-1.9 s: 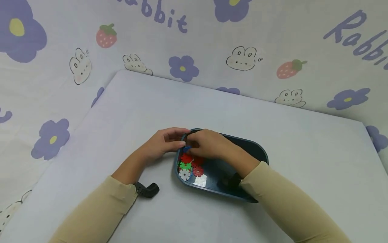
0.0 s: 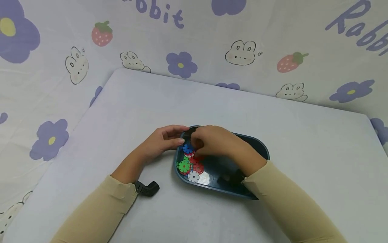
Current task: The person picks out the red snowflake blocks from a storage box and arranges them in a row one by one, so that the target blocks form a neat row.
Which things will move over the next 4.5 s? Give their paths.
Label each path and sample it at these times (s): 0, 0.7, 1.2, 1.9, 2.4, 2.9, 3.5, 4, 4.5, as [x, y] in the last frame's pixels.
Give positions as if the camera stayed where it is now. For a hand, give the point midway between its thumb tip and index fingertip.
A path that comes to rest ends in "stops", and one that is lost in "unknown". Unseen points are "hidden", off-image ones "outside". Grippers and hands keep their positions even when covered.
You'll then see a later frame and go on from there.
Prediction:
red snowflake block: hidden [198, 155] [230, 125] [279, 109] [267, 121] stops
right hand: [197, 150] [201, 154] [226, 126] [273, 110] [263, 119] [262, 121] [262, 121] [267, 118] [277, 102]

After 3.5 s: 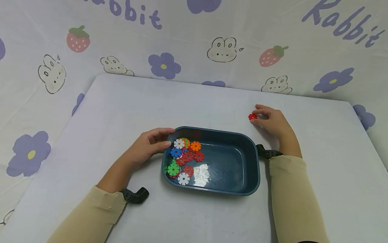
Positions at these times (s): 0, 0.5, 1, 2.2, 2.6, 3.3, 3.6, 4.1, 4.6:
right hand: [249, 117] [253, 113] [260, 97] [196, 149] [199, 155] stops

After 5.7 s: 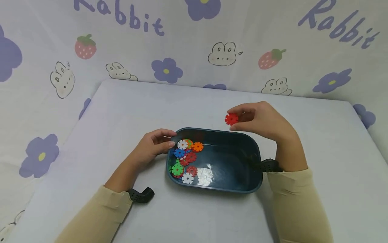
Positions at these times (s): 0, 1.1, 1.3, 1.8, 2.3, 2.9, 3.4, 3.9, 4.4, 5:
red snowflake block: [232, 119] [265, 119] [265, 119] [264, 119] [263, 119] [263, 120] [263, 120] [263, 121] stops
right hand: [230, 121] [260, 118] stops

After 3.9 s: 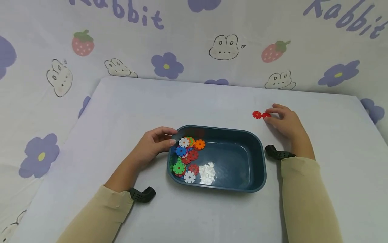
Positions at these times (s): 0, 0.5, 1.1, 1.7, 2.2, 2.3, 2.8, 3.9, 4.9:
red snowflake block: hidden hidden hidden [176, 174] [177, 168] [176, 168] [176, 166] [181, 144] [238, 104]
right hand: [262, 114] [266, 105] [233, 104] [181, 164] [181, 165] [181, 164] [180, 162] [182, 146] [235, 110]

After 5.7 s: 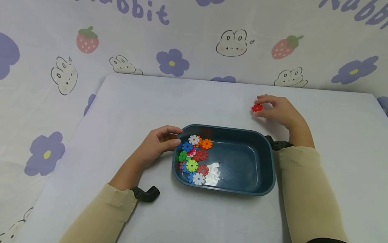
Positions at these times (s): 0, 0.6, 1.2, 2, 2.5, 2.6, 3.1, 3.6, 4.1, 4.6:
red snowflake block: [182, 166] [182, 166] [182, 166] [182, 166] [182, 166] [182, 166] [182, 166] [186, 162] [190, 157] [194, 153]
right hand: [252, 109] [252, 112] [257, 110] [261, 86] [210, 117] [202, 126] [189, 157] [191, 165] [194, 161] [195, 161]

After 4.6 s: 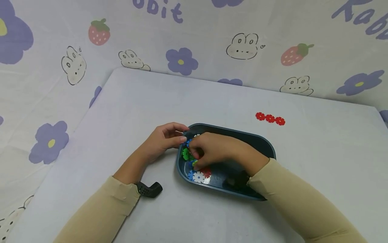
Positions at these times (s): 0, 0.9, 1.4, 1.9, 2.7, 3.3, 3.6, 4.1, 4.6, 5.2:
red snowflake block: [198, 153] [200, 152] [208, 140] [218, 123] [276, 95] [261, 113] [254, 115] stops
right hand: [199, 160] [202, 153] [209, 140] [216, 123] [270, 97] [259, 109] [253, 112] [252, 114] [252, 113] [270, 100]

